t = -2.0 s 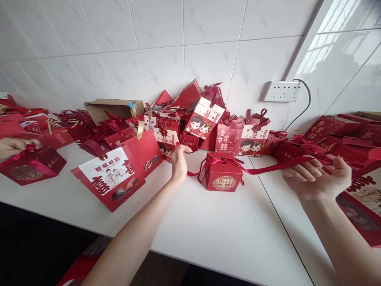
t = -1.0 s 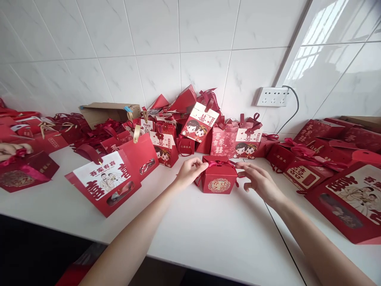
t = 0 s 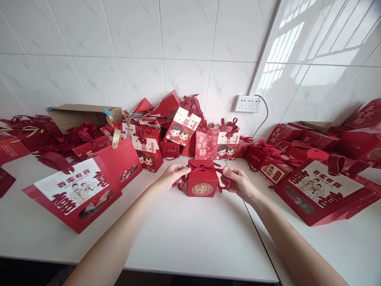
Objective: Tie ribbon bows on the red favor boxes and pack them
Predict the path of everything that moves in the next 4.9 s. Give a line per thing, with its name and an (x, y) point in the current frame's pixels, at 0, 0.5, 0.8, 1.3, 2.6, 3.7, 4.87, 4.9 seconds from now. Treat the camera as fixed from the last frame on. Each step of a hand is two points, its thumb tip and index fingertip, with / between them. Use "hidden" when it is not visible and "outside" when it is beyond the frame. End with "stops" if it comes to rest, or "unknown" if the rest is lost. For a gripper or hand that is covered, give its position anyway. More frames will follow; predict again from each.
small red favor box with gold emblem and cord handles: (202, 180) (201, 184) (202, 187) (203, 188) (209, 209) (209, 213) (205, 210) (205, 210)
red satin ribbon: (202, 168) (202, 172) (203, 175) (204, 176) (210, 195) (208, 200) (210, 195) (211, 197)
left hand: (192, 169)/(187, 176) (189, 171)/(182, 177) (188, 175)/(179, 178) (187, 169)/(176, 176) (188, 196)/(177, 197) (185, 207)/(185, 209) (169, 170)/(170, 179) (171, 168)/(172, 177)
right hand: (221, 171)/(227, 178) (224, 172)/(235, 179) (225, 176)/(231, 180) (228, 178)/(237, 183) (236, 186)/(240, 202) (223, 198)/(231, 208) (254, 193)/(249, 197) (252, 191)/(248, 194)

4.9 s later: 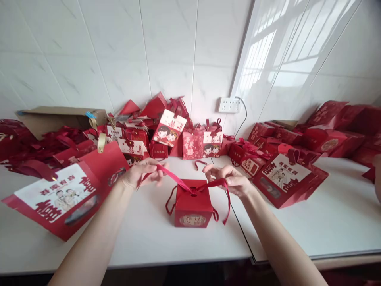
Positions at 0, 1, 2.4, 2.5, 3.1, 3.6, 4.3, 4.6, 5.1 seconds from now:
small red favor box with gold emblem and cord handles: (193, 204) (193, 204) (194, 221) (195, 223) (196, 221) (197, 225) (204, 232) stops
red satin ribbon: (193, 191) (200, 165) (175, 246) (174, 247) (174, 246) (174, 249) (198, 205) stops
left hand: (157, 169)/(159, 177) (177, 144)/(192, 141) (194, 201)/(194, 205) (196, 202)/(194, 208) (193, 198)/(191, 203) (198, 200)/(195, 202) stops
right hand: (227, 182)/(225, 186) (230, 158)/(214, 150) (203, 204)/(204, 205) (204, 206)/(205, 206) (206, 202)/(205, 202) (204, 201)/(204, 203) (213, 209)/(211, 203) (205, 206)/(210, 200) (207, 193)/(206, 201)

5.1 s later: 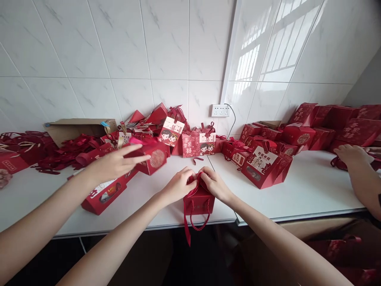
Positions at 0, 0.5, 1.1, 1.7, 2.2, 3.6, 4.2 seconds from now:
red satin ribbon: (194, 182) (195, 183) (197, 180) (198, 171) (201, 177) (203, 183) (208, 181)
left hand: (195, 181)/(194, 184) (198, 182)/(194, 185) (195, 171)/(195, 173) (191, 165)/(190, 165) (176, 148)/(172, 150) (167, 151)/(166, 152) (160, 168)/(159, 167)
right hand: (201, 174)/(201, 180) (200, 177)/(202, 183) (200, 176)/(204, 181) (211, 165)/(211, 169) (231, 153)/(229, 156) (237, 160)/(238, 163) (239, 172)/(246, 173)

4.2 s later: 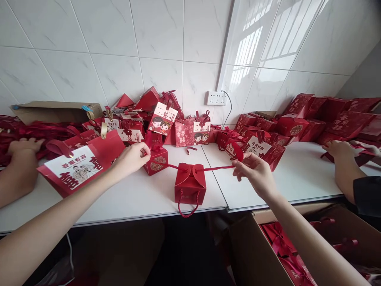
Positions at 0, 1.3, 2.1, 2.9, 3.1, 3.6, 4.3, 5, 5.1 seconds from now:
red satin ribbon: (199, 170) (194, 171) (195, 172) (194, 172) (194, 172) stops
left hand: (149, 156)/(147, 155) (184, 170)/(178, 175) (187, 167)/(179, 170) (188, 168)/(174, 172) (188, 171)/(176, 174) (184, 173)/(173, 172) (183, 177)/(180, 176) (188, 171)/(178, 174) (188, 171)/(179, 174)
right hand: (232, 161)/(238, 162) (202, 171)/(205, 176) (207, 170)/(209, 181) (208, 176)/(204, 178) (208, 178)/(205, 179) (200, 172)/(206, 178) (199, 173)/(206, 178) (204, 169)/(200, 170) (203, 170)/(199, 173)

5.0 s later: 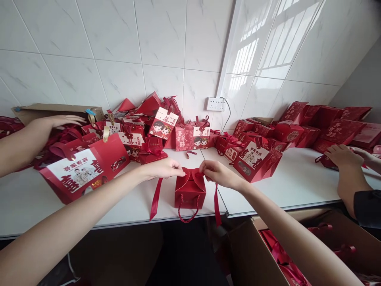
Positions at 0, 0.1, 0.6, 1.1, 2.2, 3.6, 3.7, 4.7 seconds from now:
red satin ribbon: (193, 175) (192, 175) (192, 176) (193, 176) (193, 177) (190, 177) (190, 177) (193, 159)
left hand: (189, 175)/(179, 178) (189, 175)/(180, 178) (187, 177)/(180, 181) (182, 178)/(177, 184) (179, 177)/(171, 180) (157, 191)/(152, 189) (156, 191)/(149, 191) (172, 117)/(180, 130)
right hand: (205, 173)/(201, 174) (204, 174)/(200, 177) (197, 175)/(198, 176) (198, 175)/(201, 178) (200, 178)/(206, 183) (218, 184)/(218, 186) (218, 184)/(219, 186) (207, 147)/(205, 153)

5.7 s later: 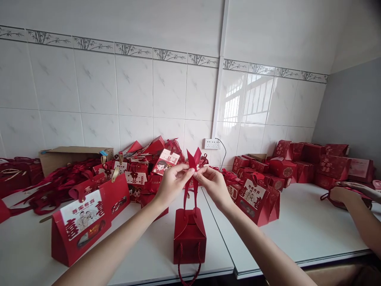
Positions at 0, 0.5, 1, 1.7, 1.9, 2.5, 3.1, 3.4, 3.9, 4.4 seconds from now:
small red favor box with gold emblem and cord handles: (190, 236) (190, 236) (190, 236) (190, 236) (190, 236) (190, 236) (191, 235) (191, 232) (190, 226) (191, 223)
red satin ribbon: (193, 173) (191, 172) (190, 187) (191, 183) (192, 185) (195, 218) (193, 221) (193, 221) (192, 229) (193, 232)
left hand: (196, 170)/(193, 177) (191, 166)/(190, 171) (195, 170)/(192, 179) (192, 173)/(194, 178) (185, 173)/(185, 176) (155, 205)/(151, 210) (181, 218)/(174, 230) (182, 227)/(169, 234) (176, 231)/(163, 241) (175, 230)/(166, 245)
right hand: (193, 173)/(196, 177) (197, 168)/(198, 173) (197, 190)/(198, 187) (200, 184)/(196, 182) (211, 179)/(211, 177) (257, 215)/(260, 211) (204, 218)/(207, 228) (205, 216)/(208, 234) (208, 226)/(215, 237) (209, 225)/(213, 239)

